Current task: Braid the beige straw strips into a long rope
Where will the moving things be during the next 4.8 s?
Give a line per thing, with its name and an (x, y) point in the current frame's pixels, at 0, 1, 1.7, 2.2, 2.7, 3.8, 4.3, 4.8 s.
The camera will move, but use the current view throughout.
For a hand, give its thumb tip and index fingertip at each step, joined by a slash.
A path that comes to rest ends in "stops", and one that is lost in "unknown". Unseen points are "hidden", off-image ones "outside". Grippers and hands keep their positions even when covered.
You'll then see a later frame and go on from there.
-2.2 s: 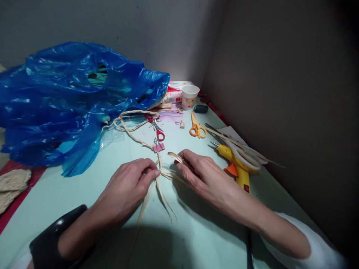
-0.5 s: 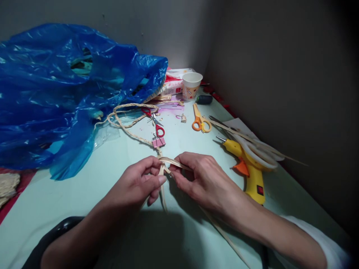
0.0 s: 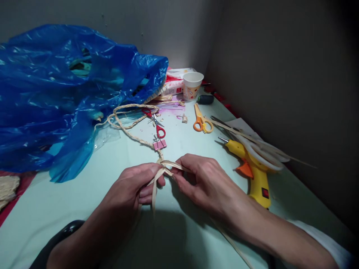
braided beige straw rope: (161, 164) (163, 167) (163, 166) (161, 165) (160, 168) (156, 172) (155, 169) (154, 169)
loose beige straw strip: (176, 166) (174, 176) (169, 179) (178, 207) (178, 210) (180, 236) (176, 238) (174, 233)
left hand: (165, 166)/(164, 183) (169, 171)/(169, 173) (170, 171)/(166, 174) (168, 169)/(166, 176) (169, 171)/(165, 179) (162, 173)/(161, 182) (163, 172)/(161, 178) (159, 172)/(156, 175)
right hand: (177, 174)/(187, 182) (180, 181)/(183, 184) (174, 183)/(176, 188) (175, 179)/(174, 182) (176, 190)/(180, 204) (155, 192)/(156, 193) (163, 179)/(161, 190) (164, 176)/(167, 191)

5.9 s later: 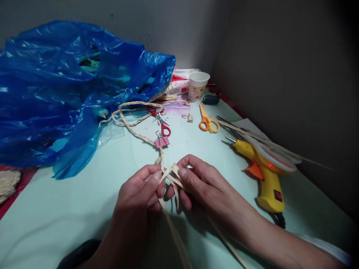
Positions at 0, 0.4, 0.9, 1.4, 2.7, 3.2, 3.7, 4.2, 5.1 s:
loose beige straw strip: (178, 172) (181, 171) (183, 169) (187, 164) (189, 157) (184, 169) (186, 173) (190, 173) (185, 173)
right hand: (177, 165)/(176, 181) (169, 173)/(176, 183) (172, 170)/(179, 187) (179, 168)/(187, 181) (176, 160)/(190, 175) (170, 172)/(179, 189) (174, 178)/(189, 191) (179, 178)/(189, 190) (170, 176)/(171, 184)

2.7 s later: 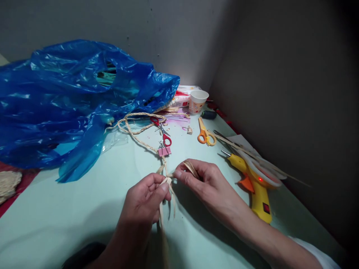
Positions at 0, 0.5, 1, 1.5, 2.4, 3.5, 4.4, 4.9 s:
loose beige straw strip: (190, 169) (186, 179) (187, 183) (191, 183) (186, 183) (194, 171) (190, 182) (181, 182)
left hand: (175, 179)/(170, 188) (174, 180)/(169, 187) (175, 179)/(169, 186) (176, 180)/(169, 187) (178, 178)/(172, 184) (176, 180)/(172, 174) stops
right hand: (178, 170)/(190, 185) (172, 181)/(179, 198) (175, 187)/(188, 200) (179, 187)/(188, 199) (172, 185)/(172, 192) (185, 179)/(187, 183) (179, 181)/(184, 193) (159, 215)/(167, 220)

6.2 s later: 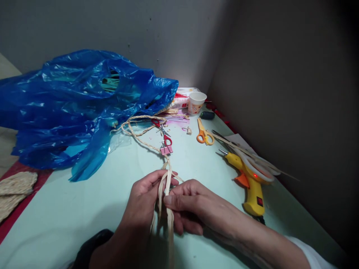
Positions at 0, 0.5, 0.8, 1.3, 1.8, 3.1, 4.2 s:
left hand: (174, 180)/(177, 176) (170, 174)/(176, 179) (169, 172)/(174, 179) (170, 172)/(166, 174) (171, 174)/(166, 173) (177, 179)/(169, 177) (178, 174)/(171, 178)
right hand: (167, 201)/(175, 231) (163, 197)/(174, 229) (167, 191)/(179, 215) (173, 176)/(170, 185) (172, 172)/(170, 186) (170, 177)/(171, 185) (179, 179)/(175, 183)

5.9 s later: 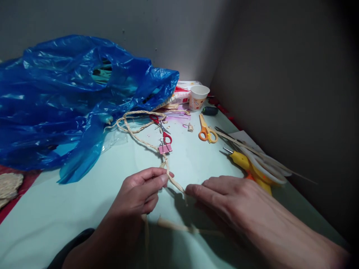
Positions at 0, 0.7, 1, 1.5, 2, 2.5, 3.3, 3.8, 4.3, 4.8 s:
left hand: (174, 174)/(171, 178) (173, 174)/(170, 178) (171, 176)/(169, 177) (171, 173)/(170, 181) (179, 178)/(175, 180) (179, 178)/(176, 179) (178, 177)/(174, 180) (179, 178)/(173, 179) (179, 180)/(172, 179) (176, 182)/(173, 177)
right hand: (202, 199)/(202, 214) (210, 201)/(200, 207) (217, 200)/(199, 201) (214, 201)/(201, 200) (209, 186)/(198, 182) (195, 190)/(203, 204) (186, 188)/(183, 187) (180, 183)/(180, 194) (182, 186)/(180, 192) (180, 189)/(175, 196)

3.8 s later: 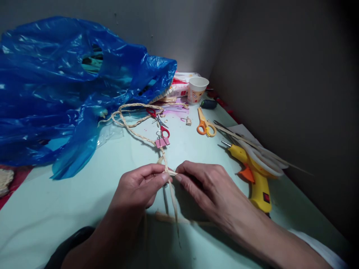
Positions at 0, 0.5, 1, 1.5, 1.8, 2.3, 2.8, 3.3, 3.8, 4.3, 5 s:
braided beige straw rope: (167, 167) (167, 168) (167, 169) (165, 169) (164, 171) (165, 170) (163, 171) (166, 172) (161, 173) (163, 172) (166, 174)
left hand: (177, 171)/(170, 173) (176, 174)/(170, 172) (174, 176)/(170, 171) (170, 173)/(169, 170) (172, 171)/(171, 169) (171, 174)/(163, 167) (167, 174)/(160, 177) (168, 180)/(163, 190) (167, 195)/(170, 211) (163, 179)/(163, 184) (171, 184)/(173, 184)
right hand: (178, 177)/(178, 187) (179, 179)/(177, 185) (177, 182)/(173, 189) (168, 185)/(166, 190) (171, 176)/(168, 172) (169, 174)/(165, 177) (167, 179)/(168, 191) (171, 180)/(173, 188) (163, 180)/(162, 187) (165, 180)/(166, 180) (173, 179)/(172, 173)

